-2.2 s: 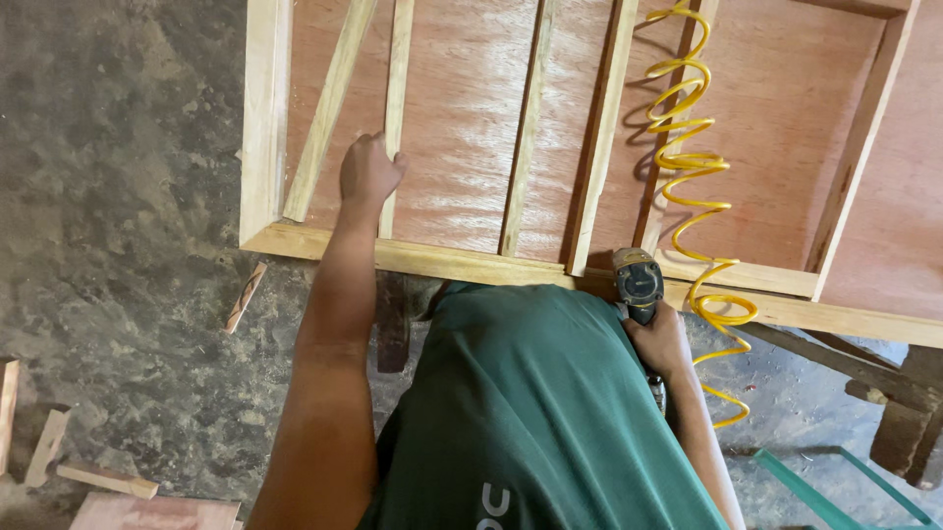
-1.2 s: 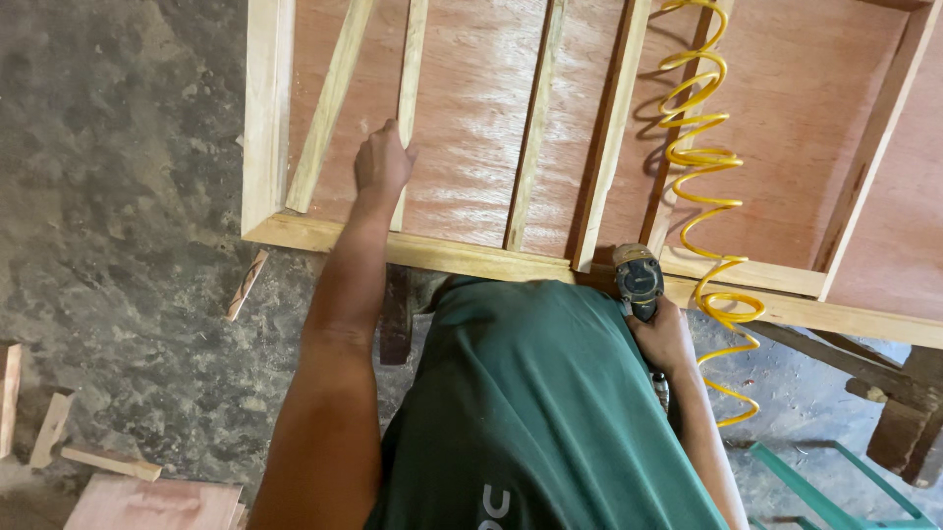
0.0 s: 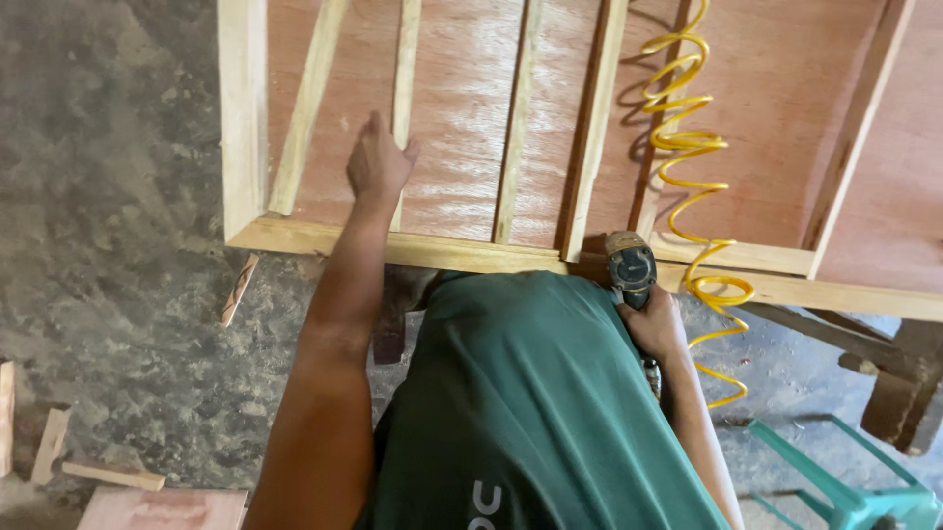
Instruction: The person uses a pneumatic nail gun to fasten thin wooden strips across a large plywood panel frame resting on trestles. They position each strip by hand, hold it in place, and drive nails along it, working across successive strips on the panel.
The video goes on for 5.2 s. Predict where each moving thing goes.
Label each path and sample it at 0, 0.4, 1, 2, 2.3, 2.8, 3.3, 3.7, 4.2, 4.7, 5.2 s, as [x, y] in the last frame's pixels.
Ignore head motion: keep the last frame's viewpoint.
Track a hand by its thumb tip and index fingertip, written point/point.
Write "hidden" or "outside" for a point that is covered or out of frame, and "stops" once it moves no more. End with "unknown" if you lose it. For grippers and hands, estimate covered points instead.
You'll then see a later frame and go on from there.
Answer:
pneumatic nail gun: [631, 274] [656, 281] [659, 289] [691, 311] [687, 311] [681, 311] [663, 288] [633, 272] [610, 261] [577, 260] [568, 251]
thin wooden strip: [309, 100] [309, 100] [309, 100] [852, 26] outside [922, 204] stops
thin wooden strip: [597, 115] [597, 115] [294, 11] [825, 32] outside [920, 224] stops
left hand: [418, 142]/[382, 119] [598, 189]/[572, 166] [326, 141]/[297, 126] [736, 126]/[719, 100] [873, 224]/[858, 206] [850, 211]/[840, 171] [395, 155]/[375, 139] [432, 141]/[400, 120] [516, 186]/[498, 155] [539, 193]/[518, 131] [538, 205]/[513, 137]
right hand: [622, 304]/[634, 291] [634, 314]/[648, 308] [638, 320]/[648, 314] [686, 347]/[683, 326] [686, 353]/[683, 333] [679, 345]/[680, 327] [644, 320]/[645, 319] [616, 309]/[617, 310] [597, 294]/[603, 294] [574, 294]/[576, 291] [566, 283]/[567, 285]

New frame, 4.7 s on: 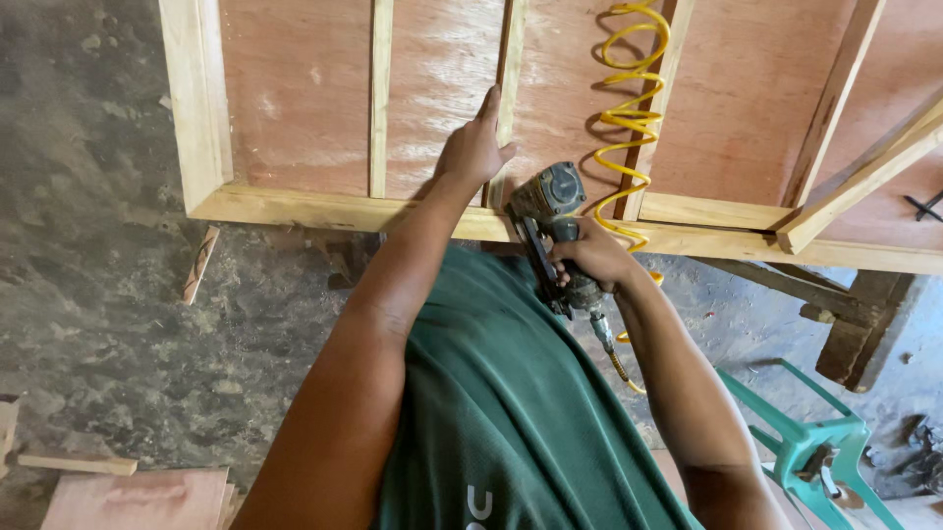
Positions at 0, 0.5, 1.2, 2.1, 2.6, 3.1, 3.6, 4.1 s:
pneumatic nail gun: [554, 221] [545, 211] stops
left hand: [514, 151]/[490, 83] [512, 164]/[485, 90] [509, 168]/[484, 96] [508, 168]/[484, 101] [512, 167]/[484, 99] [513, 167]/[485, 98] [515, 165]/[486, 96] [468, 155]/[443, 114]
right hand: [552, 255]/[554, 252] [543, 244]/[545, 246] [546, 247]/[543, 244] [548, 243]/[541, 233] stops

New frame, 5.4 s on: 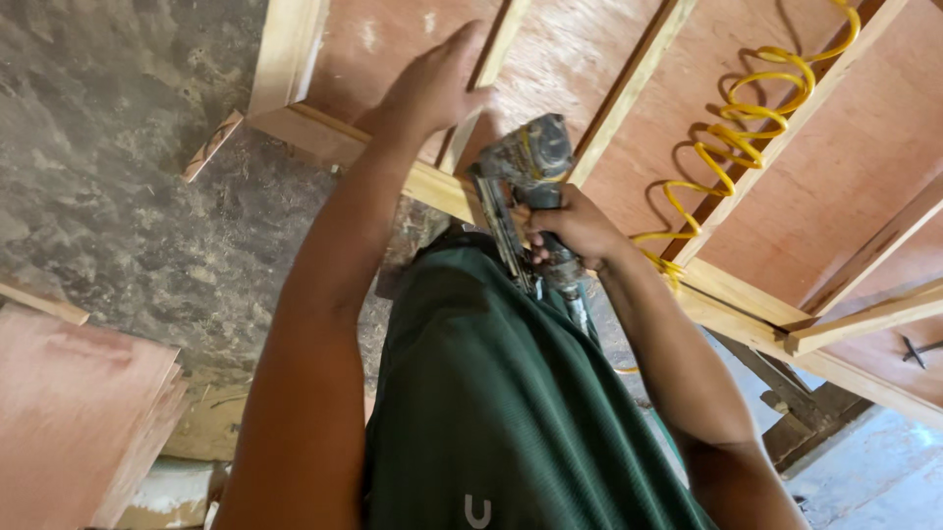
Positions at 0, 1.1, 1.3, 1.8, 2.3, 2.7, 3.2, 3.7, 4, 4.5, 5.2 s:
pneumatic nail gun: [530, 184] [499, 174] [499, 175] [503, 175] [497, 172] [528, 177] [523, 190] [524, 176] [488, 105] [457, 88] [667, 231]
thin wooden strip: [498, 47] [487, 54] [487, 56] [481, 60] [476, 64] [461, 72] [441, 95] stops
left hand: [487, 89]/[473, 13] [492, 104]/[502, 8] [492, 106]/[500, 12] [482, 106]/[501, 12] [490, 103]/[499, 5] [500, 96]/[482, 9] [458, 225]/[456, 229] [490, 230]/[491, 230] [504, 177]/[516, 176] [505, 141]/[529, 145] [373, 476]/[434, 478]
right hand: [533, 225]/[525, 217] [492, 217]/[490, 202] [492, 217]/[486, 202] [495, 217]/[487, 204] [491, 214]/[488, 202] [524, 215]/[521, 207] [526, 215]/[510, 207] [514, 192]/[506, 200] [448, 100]/[482, 132] [394, 90]/[445, 104] [648, 264]/[642, 256]

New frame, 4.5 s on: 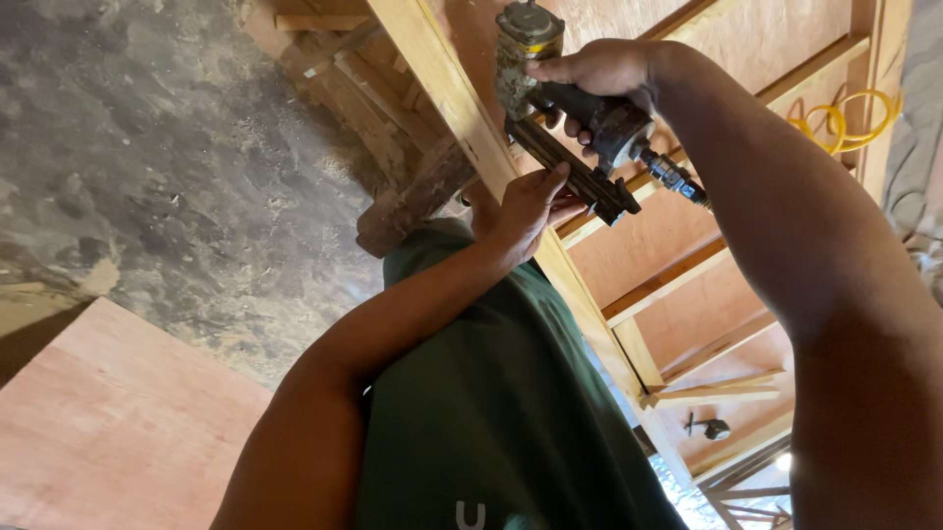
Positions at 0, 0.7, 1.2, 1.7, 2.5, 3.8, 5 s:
pneumatic nail gun: [560, 100] [651, 303] [589, 470] outside [643, 529] outside outside
thin wooden strip: [718, 395] [718, 395] [718, 395] [718, 395] [708, 377] [723, 358] [695, 348]
left hand: [561, 167]/[574, 180] [439, 470]/[492, 481] outside outside [678, 391]/[695, 370] [724, 396]/[727, 380] [711, 382]/[721, 366]
right hand: [530, 71]/[547, 108] [627, 323]/[621, 314] [572, 471]/[580, 457] outside/[579, 524] [638, 527]/[640, 513] outside/[689, 521] outside/[689, 512]

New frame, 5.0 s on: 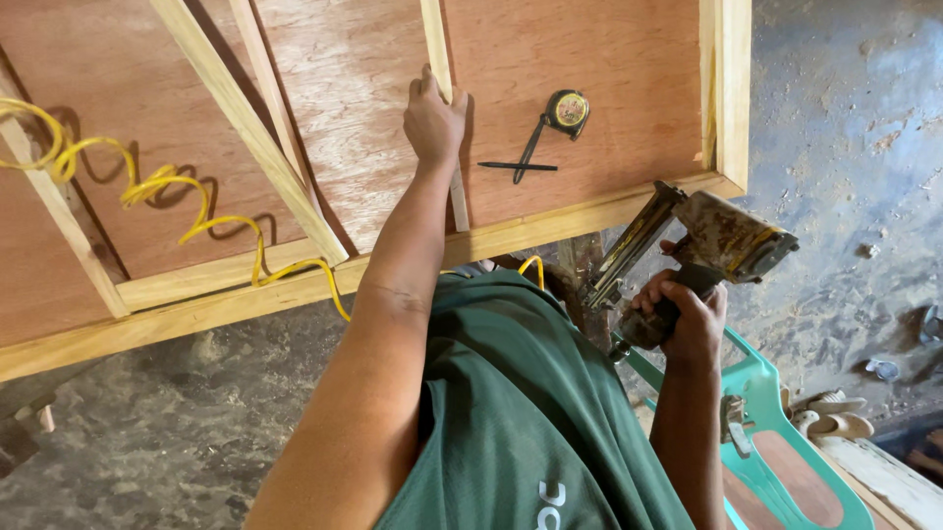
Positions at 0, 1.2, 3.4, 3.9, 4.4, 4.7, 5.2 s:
pneumatic nail gun: [704, 262] [666, 248] [563, 230] [519, 220] stops
thin wooden strip: [439, 74] [441, 78] hidden [433, 136] [421, 140] [410, 131] [410, 131]
right hand: [668, 286]/[665, 246] [638, 280]/[632, 240] [559, 271]/[560, 266] [526, 254]/[530, 257] [520, 252]/[513, 246] stops

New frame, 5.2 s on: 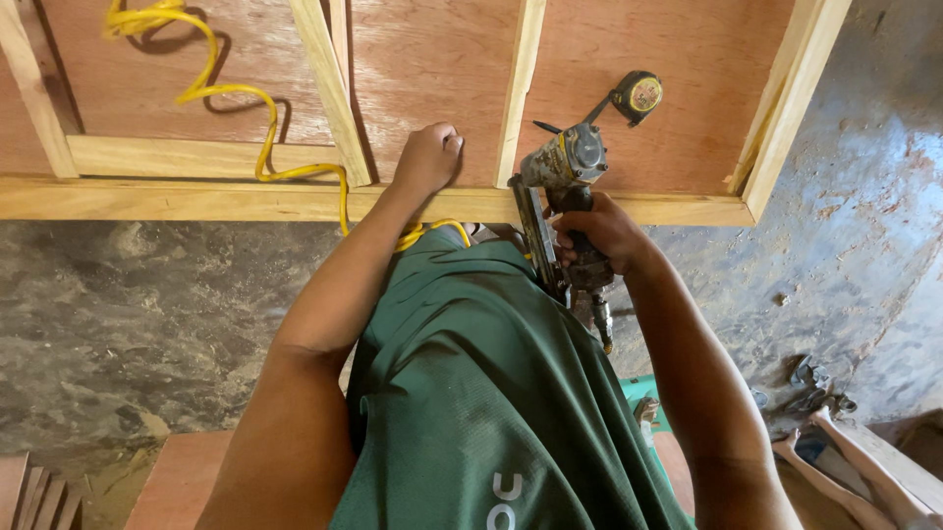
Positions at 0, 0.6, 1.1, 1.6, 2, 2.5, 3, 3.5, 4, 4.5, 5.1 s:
pneumatic nail gun: [566, 185] [570, 186] [574, 186] [541, 172] [500, 156] [547, 187] [638, 283] [624, 245] [616, 272] [633, 315] [644, 321]
thin wooden strip: [327, 77] [327, 77] [327, 77] [327, 77] [327, 77] [327, 77] [327, 77] [327, 77] outside [709, 13] [704, 52]
black and yellow tape measure: [638, 94] [638, 94] [638, 94] [638, 94] [638, 94] [638, 94] [640, 81] [423, 5] [386, 29] stops
left hand: [460, 137]/[455, 143] [452, 137]/[449, 143] [439, 164]/[440, 161] [424, 159]/[425, 158] [386, 158]/[389, 158] [416, 97]/[409, 74] [638, 91]/[670, 73] [446, 19]/outside [332, 8]/outside [650, 59]/[642, 12] [680, 44]/[665, 10]
right hand: [558, 224]/[550, 219] [566, 223]/[554, 216] [588, 202]/[577, 208] [550, 202]/[545, 203] [503, 185]/[521, 185] [548, 224]/[551, 228] [614, 309]/[611, 285] [604, 277]/[598, 264] [590, 299]/[593, 296] [604, 337]/[604, 335] [622, 342]/[619, 345]

